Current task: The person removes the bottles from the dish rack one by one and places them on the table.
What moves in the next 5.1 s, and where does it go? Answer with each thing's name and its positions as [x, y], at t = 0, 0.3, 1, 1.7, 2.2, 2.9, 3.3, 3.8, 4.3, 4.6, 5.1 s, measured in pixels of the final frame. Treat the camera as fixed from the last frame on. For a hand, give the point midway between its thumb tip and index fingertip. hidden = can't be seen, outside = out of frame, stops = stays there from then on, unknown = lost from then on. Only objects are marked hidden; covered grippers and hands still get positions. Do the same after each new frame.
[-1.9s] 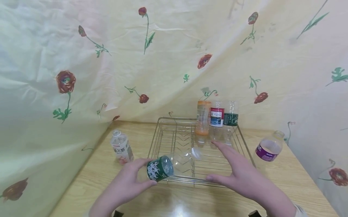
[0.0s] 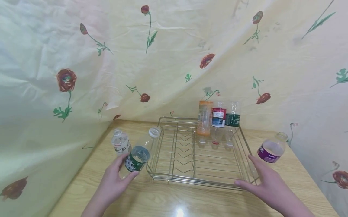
clear bottle with green patterned label: [140, 155] [136, 154] [137, 157] [139, 159] [140, 159] [139, 160] [139, 164] stops
left hand: [140, 162] [139, 160] [139, 162] [141, 165] [142, 164] [139, 164] [133, 160] [133, 153] [134, 148] [134, 144] [135, 140]
right hand: [248, 168] [250, 169] [255, 172] stops

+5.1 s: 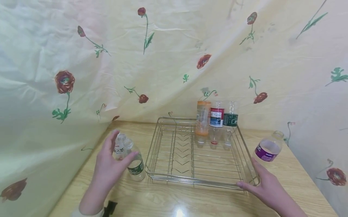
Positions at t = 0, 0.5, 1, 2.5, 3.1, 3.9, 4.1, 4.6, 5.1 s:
left hand: [133, 140] [139, 137] [147, 135] [176, 131] [186, 125] [194, 121] [196, 120] [202, 119] [204, 119]

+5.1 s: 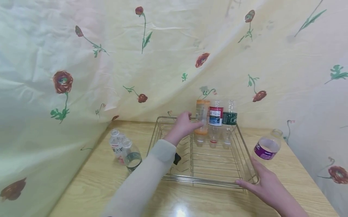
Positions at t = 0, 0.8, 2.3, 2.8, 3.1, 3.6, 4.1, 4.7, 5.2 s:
left hand: [203, 118] [206, 120] [209, 123] [209, 124] [209, 124] [209, 123] [209, 123] stops

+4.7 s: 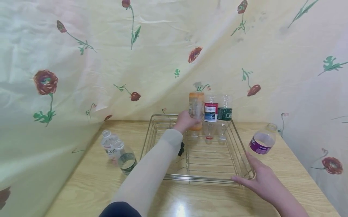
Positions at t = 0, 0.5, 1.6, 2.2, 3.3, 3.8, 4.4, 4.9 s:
clear bottle with orange label: [196, 112] [196, 111] [198, 112] [200, 112] [201, 116] [200, 119] [199, 121] [198, 122]
left hand: [203, 118] [203, 117] [204, 118] [204, 119] [201, 124] [201, 128] [198, 132] [196, 132]

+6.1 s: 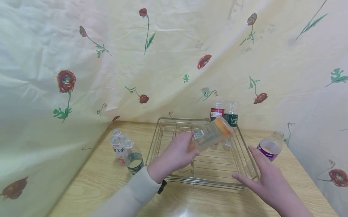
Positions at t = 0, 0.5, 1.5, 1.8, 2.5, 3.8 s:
clear bottle with orange label: [208, 136] [210, 142] [215, 154] [215, 157] [214, 160] [217, 157]
left hand: [205, 145] [206, 149] [209, 157] [209, 160] [210, 163] [202, 151]
right hand: [247, 159] [245, 155] [232, 153] [227, 156] [226, 162] [232, 161]

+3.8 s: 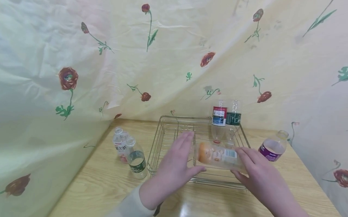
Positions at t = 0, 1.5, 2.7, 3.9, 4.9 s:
clear bottle with orange label: [220, 157] [258, 155] [283, 164] [282, 174] [277, 178]
left hand: [205, 150] [171, 157] [168, 170] stops
right hand: [236, 161] [269, 163] [286, 174] [283, 180] [275, 181]

